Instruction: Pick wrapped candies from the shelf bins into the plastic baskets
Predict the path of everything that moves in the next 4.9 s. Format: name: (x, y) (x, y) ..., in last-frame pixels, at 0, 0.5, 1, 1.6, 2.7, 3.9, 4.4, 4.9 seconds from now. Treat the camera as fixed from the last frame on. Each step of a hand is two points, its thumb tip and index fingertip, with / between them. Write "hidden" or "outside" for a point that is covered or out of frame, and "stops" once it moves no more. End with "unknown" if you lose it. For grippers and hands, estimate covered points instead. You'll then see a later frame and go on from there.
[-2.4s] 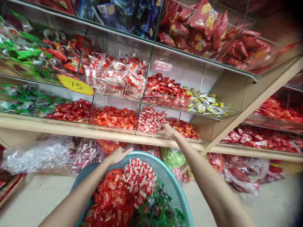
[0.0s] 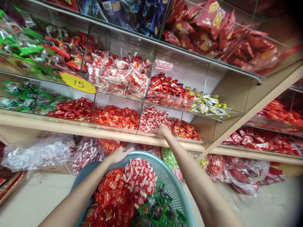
red and white wrapped candy: hidden hidden hidden (145, 168) (139, 176) hidden hidden hidden
right hand: (151, 132)/(157, 130) (154, 132)/(157, 130) (155, 133)/(157, 130) (148, 167)/(148, 165) (144, 183)/(141, 181) (166, 128)/(166, 125) (159, 134)/(163, 131) (157, 126)/(160, 128)

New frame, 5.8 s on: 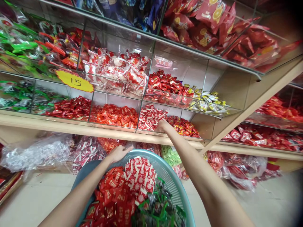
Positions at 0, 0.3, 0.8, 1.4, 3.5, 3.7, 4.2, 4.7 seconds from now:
red and white wrapped candy: hidden hidden hidden hidden (159, 125) (160, 125) (155, 152) (155, 169)
right hand: (155, 132)/(158, 126) (162, 129)/(164, 127) (155, 169)/(157, 167) (158, 172)/(158, 172) (159, 126)/(161, 126) (160, 126)/(163, 126) (158, 155)/(162, 156) (157, 172)/(158, 172)

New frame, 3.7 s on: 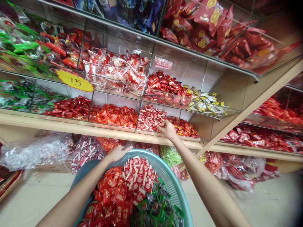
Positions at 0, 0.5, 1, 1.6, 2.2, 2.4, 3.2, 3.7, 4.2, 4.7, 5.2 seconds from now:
red and white wrapped candy: (159, 125) (153, 152) (154, 169) (152, 170) hidden hidden hidden hidden hidden hidden hidden
red and white wrapped candy: hidden hidden hidden hidden hidden hidden hidden (160, 149) (153, 164) (150, 168) hidden
right hand: (159, 126)/(162, 126) (156, 154)/(160, 156) (156, 171)/(157, 172) (154, 173)/(155, 172) (167, 128)/(166, 126) (168, 126)/(166, 124) (171, 126)/(169, 123) (165, 150)/(163, 151) (158, 165)/(155, 167) (152, 169)/(152, 169) (161, 128)/(158, 125)

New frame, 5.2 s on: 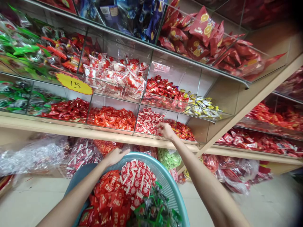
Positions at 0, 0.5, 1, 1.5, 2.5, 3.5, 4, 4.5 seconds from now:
red and white wrapped candy: hidden hidden (160, 124) (155, 170) (153, 180) hidden hidden hidden
right hand: (159, 131)/(156, 128) (156, 135)/(155, 132) (161, 123)/(161, 125) (155, 167)/(158, 169) (156, 180)/(154, 184) (160, 133)/(160, 129) (161, 132)/(160, 128) (164, 130)/(163, 132)

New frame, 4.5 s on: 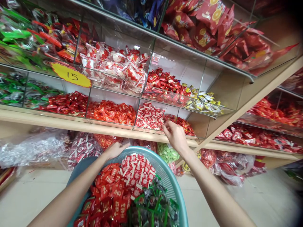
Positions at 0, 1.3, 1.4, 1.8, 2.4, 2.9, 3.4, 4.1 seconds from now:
red and white wrapped candy: (164, 125) (150, 168) (150, 169) hidden hidden hidden hidden hidden
right hand: (163, 125)/(163, 127) (151, 169)/(151, 173) (151, 169)/(151, 173) (154, 152)/(154, 157) (156, 125)/(157, 124) (156, 128)/(156, 126) (153, 124)/(156, 126) (162, 127)/(168, 129)

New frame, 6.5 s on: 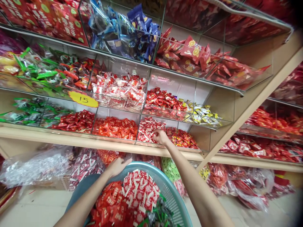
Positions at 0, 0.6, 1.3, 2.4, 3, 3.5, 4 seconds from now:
red and white wrapped candy: (154, 135) (148, 170) hidden hidden hidden hidden hidden
red and white wrapped candy: hidden hidden hidden (148, 134) (155, 149) (154, 179) hidden
right hand: (154, 137)/(153, 134) (149, 176)/(145, 169) (146, 149)/(145, 146) (146, 136)/(149, 135) (156, 151)/(161, 154) (156, 182)/(159, 182) (157, 142)/(156, 144)

